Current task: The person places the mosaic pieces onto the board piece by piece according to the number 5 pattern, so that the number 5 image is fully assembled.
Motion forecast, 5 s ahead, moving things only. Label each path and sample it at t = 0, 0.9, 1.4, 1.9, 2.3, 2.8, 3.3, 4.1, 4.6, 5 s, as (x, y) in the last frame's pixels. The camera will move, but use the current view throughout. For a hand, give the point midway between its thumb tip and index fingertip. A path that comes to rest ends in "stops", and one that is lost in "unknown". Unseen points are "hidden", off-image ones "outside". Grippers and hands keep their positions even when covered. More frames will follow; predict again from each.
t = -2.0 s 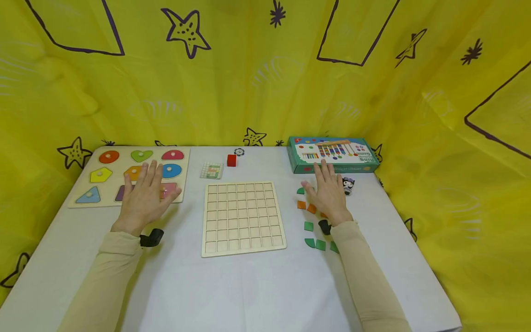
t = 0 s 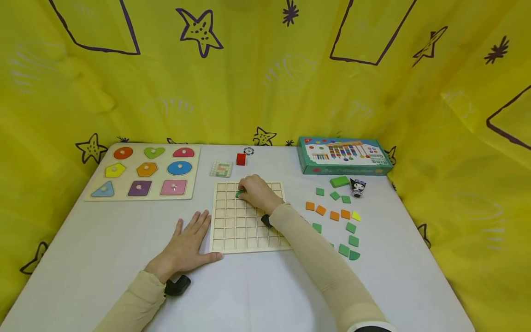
green square tile: (320, 192) (321, 192) (297, 186) (249, 194) stops
green square tile: (334, 196) (334, 196) (334, 196) (334, 196) (334, 196) (334, 195) (335, 195) (282, 190) (258, 194) (258, 194)
right hand: (242, 195) (322, 190) (301, 188) (254, 196) (254, 197) (318, 187) (340, 196) (288, 192) (263, 195) (262, 197)

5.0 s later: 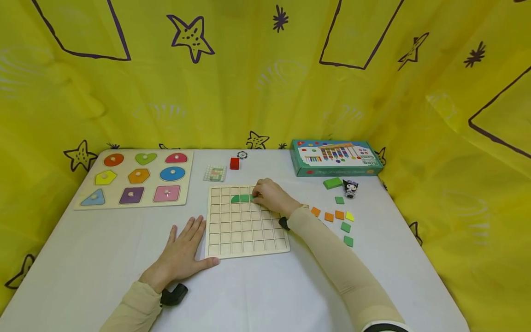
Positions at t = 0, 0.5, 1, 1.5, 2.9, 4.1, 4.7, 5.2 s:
green square tile: (339, 200) (339, 200) (339, 200) (338, 200) (307, 192) (262, 196) stops
right hand: (256, 200) (274, 195) (340, 196) (346, 196) (312, 194) (266, 197) (271, 196) (307, 203)

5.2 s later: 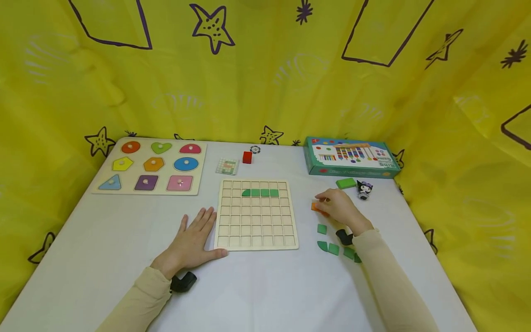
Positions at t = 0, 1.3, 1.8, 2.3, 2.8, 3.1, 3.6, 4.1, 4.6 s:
orange square tile: (314, 206) (248, 201) stops
orange square tile: (327, 211) (327, 211) (327, 211) (327, 211) (326, 211) (326, 210) (306, 201) (260, 201) (255, 202)
right hand: (319, 202) (253, 203) (250, 205) (272, 201) (327, 208) (330, 213) (309, 203) (264, 202) (260, 205)

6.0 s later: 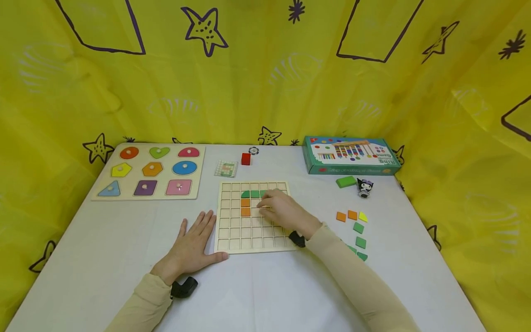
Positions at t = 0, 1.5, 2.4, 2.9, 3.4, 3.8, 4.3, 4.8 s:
orange square tile: (341, 217) (278, 210) (254, 211) stops
orange square tile: (352, 215) (352, 215) (352, 215) (352, 215) (352, 215) (353, 215) (333, 206) (276, 209)
right hand: (264, 211) (282, 212) (259, 215) (265, 213) (334, 206) (356, 217) (336, 208) (280, 210)

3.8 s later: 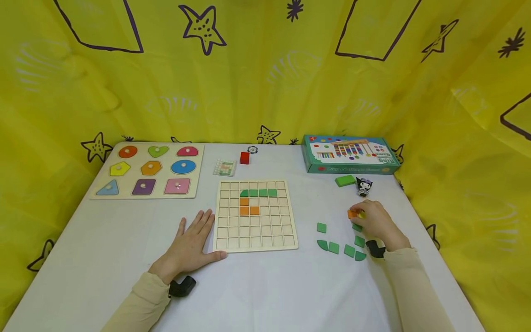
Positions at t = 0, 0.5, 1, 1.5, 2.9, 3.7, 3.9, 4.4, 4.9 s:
orange square tile: (352, 214) (332, 205) (275, 208) (265, 210) stops
yellow quarter-circle tile: (362, 216) (362, 216) (362, 216) (362, 216) (361, 216) (329, 210) (302, 211) (274, 209) (272, 211)
right hand: (355, 216) (335, 207) (279, 209) (268, 213) (365, 212) (333, 211) (306, 213) (276, 211) (276, 214)

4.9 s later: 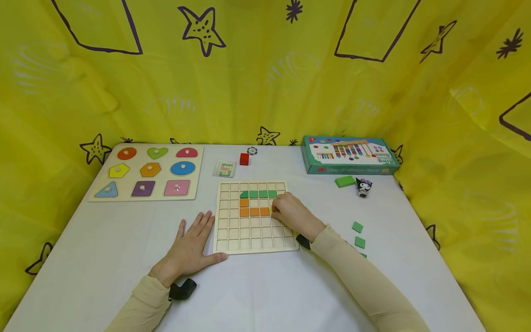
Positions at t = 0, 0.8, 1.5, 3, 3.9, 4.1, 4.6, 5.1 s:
green square tile: (358, 227) (358, 227) (357, 226) (275, 220) stops
green square tile: (359, 242) (359, 242) (359, 242) (359, 242) (359, 242) (359, 242) (360, 240) (352, 231)
right hand: (276, 215) (288, 214) (362, 225) (279, 223) (323, 213) (351, 213) (363, 243) (356, 233)

